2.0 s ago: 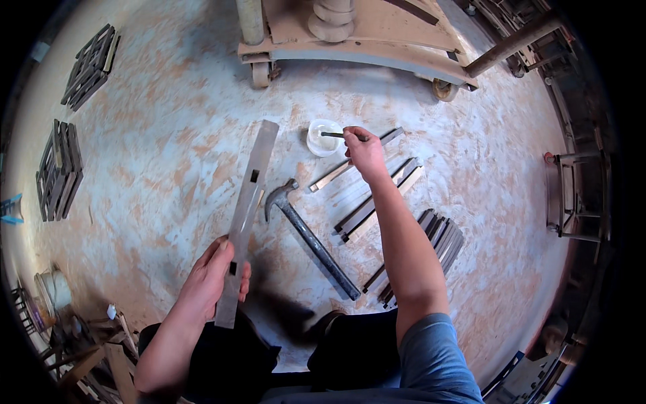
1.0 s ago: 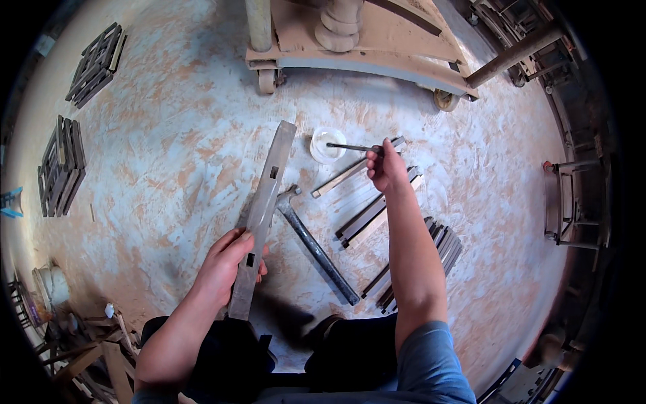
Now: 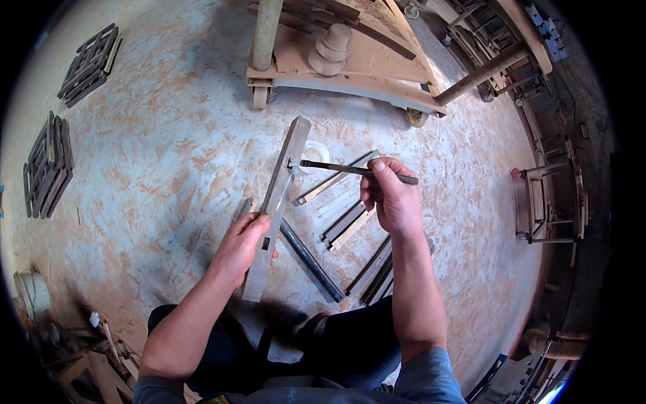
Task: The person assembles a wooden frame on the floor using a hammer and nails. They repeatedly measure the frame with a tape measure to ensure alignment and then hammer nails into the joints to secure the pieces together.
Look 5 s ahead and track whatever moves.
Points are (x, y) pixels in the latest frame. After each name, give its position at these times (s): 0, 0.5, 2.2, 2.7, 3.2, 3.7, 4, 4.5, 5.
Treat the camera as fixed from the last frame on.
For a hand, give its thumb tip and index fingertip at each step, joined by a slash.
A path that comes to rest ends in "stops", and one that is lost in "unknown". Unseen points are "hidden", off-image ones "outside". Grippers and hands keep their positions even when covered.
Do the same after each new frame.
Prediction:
gray wooden bar with two mortises: (277, 205) (288, 212) (247, 188) (234, 180) (242, 181) (242, 184) (238, 187) (228, 192) (197, 194)
thin glue brush: (355, 171) (360, 178) (353, 197) (307, 218) (304, 228) (304, 225) (315, 215) (314, 216) (351, 186)
left hand: (263, 218)/(271, 224) (273, 225)/(277, 228) (234, 187)/(255, 201) (225, 182)/(242, 192) (239, 187)/(247, 187) (231, 185)/(244, 191) (226, 184)/(250, 190) (218, 179)/(246, 186) (200, 187)/(207, 178)
right hand: (376, 162)/(367, 169) (376, 169)/(367, 175) (393, 179)/(377, 185) (326, 212)/(319, 217) (308, 236)/(312, 231) (312, 228)/(310, 226) (344, 207)/(331, 210) (345, 205)/(333, 211) (392, 177)/(376, 184)

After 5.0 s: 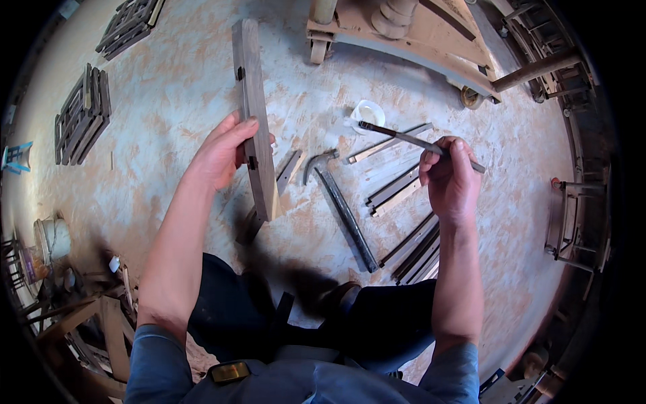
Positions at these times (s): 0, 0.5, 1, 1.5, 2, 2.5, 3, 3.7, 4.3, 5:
gray wooden bar with two mortises: (254, 119) (245, 173) (241, 179) stops
dark mortised wooden bar with pale streak: (280, 186) (280, 186) (289, 181) (417, 130) (389, 124) (385, 94) (350, 128) (358, 147) (370, 152) (341, 139)
thin glue brush: (416, 141) (423, 145) (431, 135) (391, 121) (383, 122) (410, 115) (408, 138) (407, 148) (413, 146) (418, 146)
left hand: (253, 123)/(260, 118) (241, 188)/(234, 177) (270, 196)/(257, 187) (297, 192)/(292, 189) (305, 201)/(309, 193) (309, 174)/(306, 166) (319, 164)/(321, 161) (330, 176)/(329, 168) (323, 171)/(329, 172) (303, 145)/(316, 159)
right hand: (458, 139)/(441, 144) (462, 142)/(444, 145) (455, 133)/(443, 137) (393, 120)/(392, 120) (382, 119)/(383, 120) (426, 112)/(422, 118) (429, 129)/(418, 136) (419, 136)/(412, 147) (432, 138)/(419, 145) (446, 139)/(430, 145)

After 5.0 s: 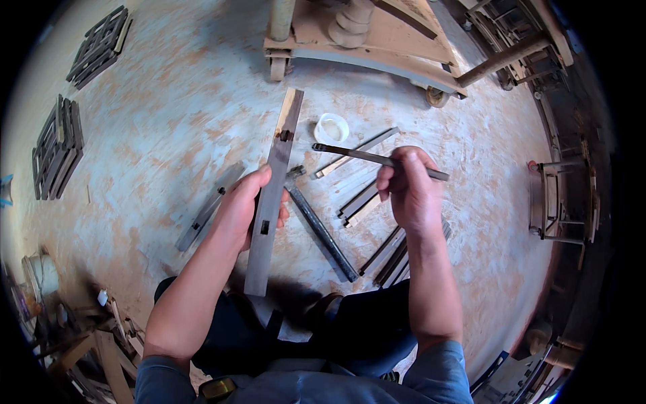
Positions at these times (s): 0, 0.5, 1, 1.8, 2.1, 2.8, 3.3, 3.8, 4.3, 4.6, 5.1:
dark mortised wooden bar with pale streak: (271, 188) (258, 172) (263, 171) (259, 171) (256, 172) (238, 163) (232, 173) (248, 219) (234, 222) stops
thin glue brush: (378, 159) (336, 204) (331, 210) (334, 199) (333, 201) (370, 135) (343, 141) stops
left hand: (264, 170)/(280, 181) (248, 152)/(262, 164) (263, 158)/(268, 158) (250, 150)/(262, 159) (246, 147)/(261, 161) (226, 145)/(239, 152) (236, 173)/(235, 166) (252, 225)/(251, 221) (241, 229)/(234, 224) (236, 233)/(229, 227) (236, 232)/(226, 228)
right hand: (406, 149)/(391, 156) (355, 190)/(348, 200) (334, 209)/(332, 212) (358, 187)/(346, 195) (352, 186)/(343, 196) (380, 127)/(373, 134) (353, 139)/(348, 141) (356, 139)/(352, 142) (398, 158)/(395, 164) (388, 211)/(388, 213) (370, 216)/(375, 216)

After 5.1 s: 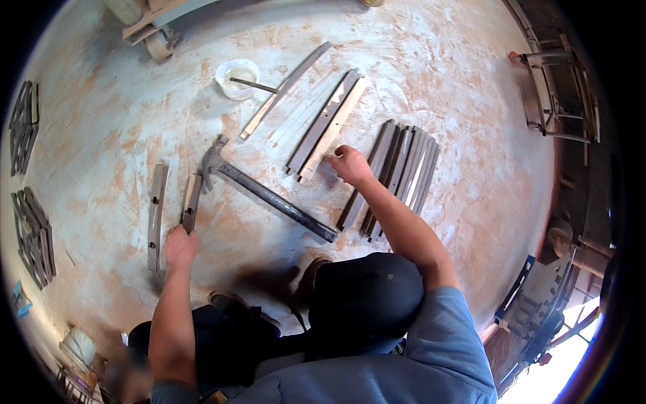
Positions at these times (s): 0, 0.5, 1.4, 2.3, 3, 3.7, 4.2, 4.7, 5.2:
dark mortised wooden bar with pale streak: (188, 226) (151, 255) stops
thin glue brush: (254, 85) (254, 85) (254, 85) (254, 85) (239, 67) (258, 70) (259, 33) (263, 57) (287, 44)
curved dark wooden rail with tenons: (365, 178) (365, 178) (369, 175) (93, 206) (140, 228) (132, 217) (121, 202) (125, 207) (134, 203)
left hand: (191, 232)/(182, 232) (185, 209)/(173, 193) (167, 213)/(161, 195) (131, 188)/(144, 187) (156, 215)/(183, 222) (163, 210)/(175, 215) (165, 183)/(178, 190) (169, 187)/(180, 197) (172, 190)/(181, 191)
right hand: (330, 158)/(338, 155) (323, 155)/(325, 147) (354, 185)/(369, 183) (271, 140)/(283, 131) (248, 62)/(248, 65) (293, 48)/(285, 61) (319, 17)/(305, 25) (310, 43)/(299, 52) (330, 40)/(319, 39)

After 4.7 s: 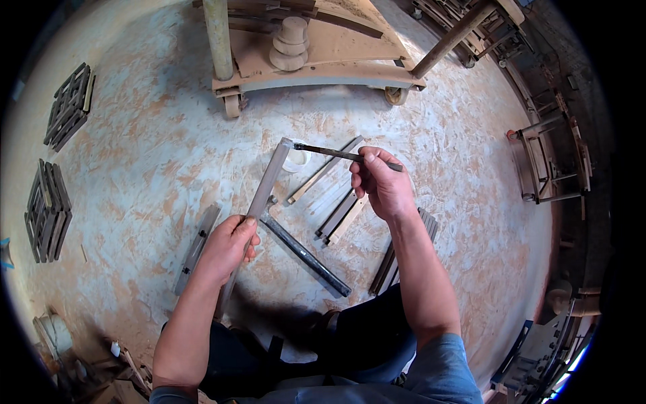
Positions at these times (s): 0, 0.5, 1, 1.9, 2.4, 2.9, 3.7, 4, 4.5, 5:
thin glue brush: (345, 156) (358, 150) (341, 158) (349, 159) (341, 169) (330, 182) (292, 224) stops
curved dark wooden rail with tenons: (251, 219) (253, 219) (245, 220) (240, 216) (238, 215) (155, 209) (161, 213) (159, 213) (157, 209) (165, 213)
left hand: (252, 221)/(256, 230) (252, 224)/(254, 227) (253, 230)/(244, 224) (243, 228)/(233, 206) (241, 232)/(232, 202) (127, 187)/(138, 185) (133, 197)/(145, 199) (128, 198)/(141, 198) (125, 200)/(139, 192) (129, 196)/(142, 188)
right hand: (369, 152)/(359, 154) (378, 150)/(371, 148) (364, 158)/(354, 156) (365, 161)/(358, 157) (351, 172)/(347, 168) (371, 177)/(354, 180) (306, 225)/(300, 226) (310, 212)/(302, 218) (309, 207)/(301, 216) (318, 194)/(307, 207)

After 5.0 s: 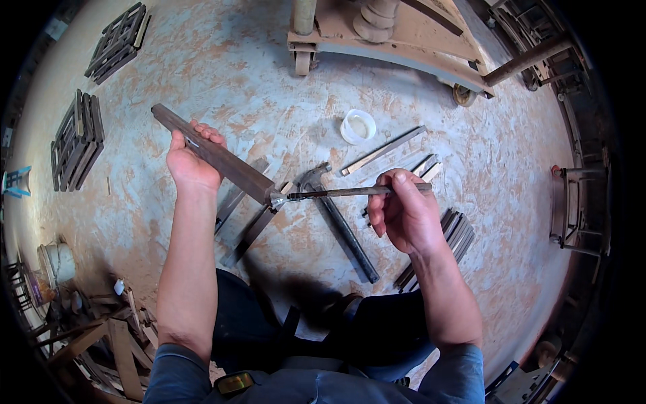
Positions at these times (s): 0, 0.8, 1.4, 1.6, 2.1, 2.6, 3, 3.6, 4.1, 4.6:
thin glue brush: (353, 192) (354, 199) (355, 189) (354, 181) (356, 176) (389, 134) (365, 138) stops
curved dark wooden rail with tenons: (214, 155) (219, 160) (221, 157) (225, 151) (218, 146) (195, 137) (190, 139) (185, 149) (193, 141) (230, 170)
claw hammer with black handle: (340, 222) (340, 222) (340, 222) (340, 222) (340, 222) (340, 222) (340, 222) (335, 220) (336, 209) (390, 167)
left hand: (176, 130)/(194, 124) (183, 128)/(204, 119) (184, 138)/(204, 135) (189, 140)/(207, 136) (194, 137)/(198, 135) (176, 130)/(187, 121) (170, 127)/(187, 121) (147, 123)/(181, 111) (174, 117)/(192, 110) (240, 171)/(233, 159)
right hand: (399, 170)/(382, 181) (397, 175)/(379, 187) (398, 175)/(383, 179) (397, 171)/(382, 175) (381, 188)/(373, 182) (399, 131)/(392, 134) (380, 141)/(377, 142) (346, 226)/(359, 217) (346, 230)/(359, 227) (373, 215)/(374, 215)

